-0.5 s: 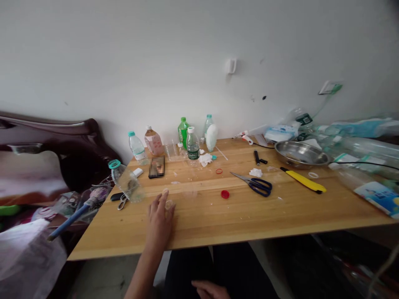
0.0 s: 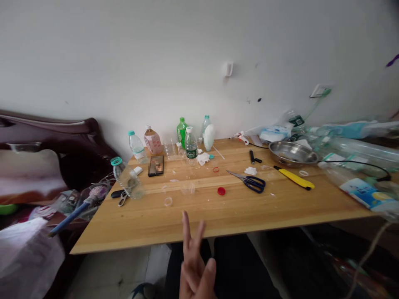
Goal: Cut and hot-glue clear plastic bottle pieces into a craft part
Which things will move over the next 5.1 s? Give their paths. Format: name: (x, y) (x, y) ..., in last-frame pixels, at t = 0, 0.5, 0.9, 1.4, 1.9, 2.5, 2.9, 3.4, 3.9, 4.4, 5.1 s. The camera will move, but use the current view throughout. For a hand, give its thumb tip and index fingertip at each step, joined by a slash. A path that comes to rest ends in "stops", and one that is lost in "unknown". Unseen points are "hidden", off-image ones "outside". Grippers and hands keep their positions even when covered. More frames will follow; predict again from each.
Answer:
large crumpled white tissue: (203, 158) (203, 158) (203, 158) (203, 158) (203, 158) (203, 158) (203, 158) (203, 158) (194, 166) (181, 177) (175, 194)
small white tissue wad: hidden hidden hidden hidden hidden hidden hidden hidden hidden (186, 165) (188, 188)
clear plastic dome piece: (167, 189) (167, 189) hidden hidden hidden (170, 183) (171, 182) (167, 185) (163, 184) (162, 184) (156, 186)

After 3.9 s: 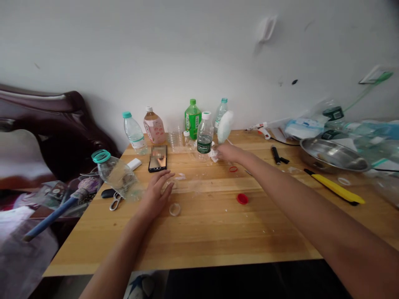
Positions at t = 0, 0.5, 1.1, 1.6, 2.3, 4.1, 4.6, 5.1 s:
large crumpled white tissue: (208, 163) (194, 180) (184, 201) (184, 201) (178, 206) (206, 220) stops
small white tissue wad: hidden (200, 163) (201, 192) (212, 195) hidden hidden hidden hidden
curved clear plastic bottle piece: (198, 186) hidden hidden hidden hidden hidden hidden (200, 208)
clear plastic dome piece: (168, 186) (166, 185) (160, 190) (152, 198) (141, 210) stops
left hand: (171, 183)/(174, 174) (170, 183)/(172, 177) (169, 182)/(170, 175) (144, 226)/(146, 208) (133, 242)/(133, 221) unknown

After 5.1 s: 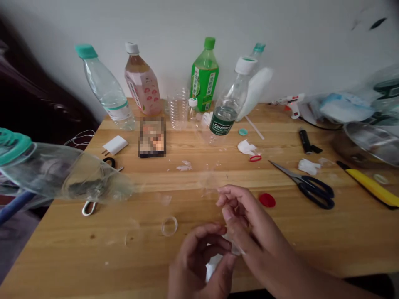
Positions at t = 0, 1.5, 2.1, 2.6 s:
curved clear plastic bottle piece: (233, 241) (265, 216) (266, 220) (264, 216)
right hand: (228, 208)/(220, 194) (269, 219)/(257, 214) (268, 223)/(254, 218) (269, 222)/(255, 218)

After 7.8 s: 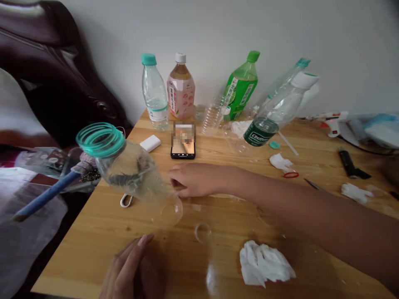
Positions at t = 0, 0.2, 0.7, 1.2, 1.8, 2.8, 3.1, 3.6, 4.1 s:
left hand: (143, 255)/(147, 240) (143, 254)/(146, 238) (143, 253)/(147, 238) (144, 253)/(145, 235) (145, 255)/(151, 239) (145, 257)/(150, 241) (146, 256)/(153, 241) (146, 257)/(157, 244) (146, 258)/(156, 244)
right hand: (178, 194)/(175, 189) (176, 190)/(173, 189) (173, 194)/(172, 193) (184, 184)/(183, 184) (193, 182)/(188, 180) (216, 149)/(212, 151) (222, 157)/(219, 160) (208, 175)/(203, 168) (207, 174)/(205, 172)

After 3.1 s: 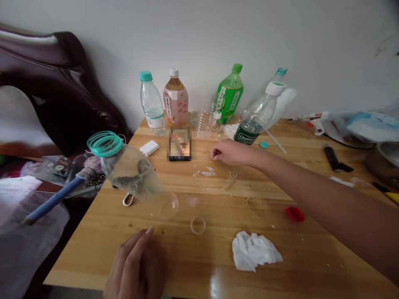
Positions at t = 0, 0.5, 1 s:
right hand: (215, 158)/(212, 161) (202, 174)/(197, 169) (201, 174)/(200, 172)

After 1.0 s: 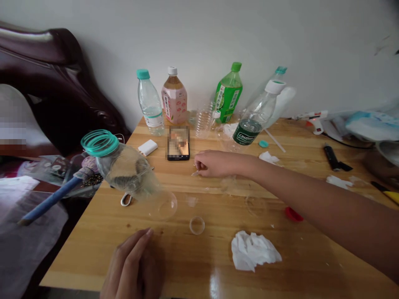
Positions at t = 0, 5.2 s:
right hand: (201, 173)/(200, 171) (218, 169)/(204, 158)

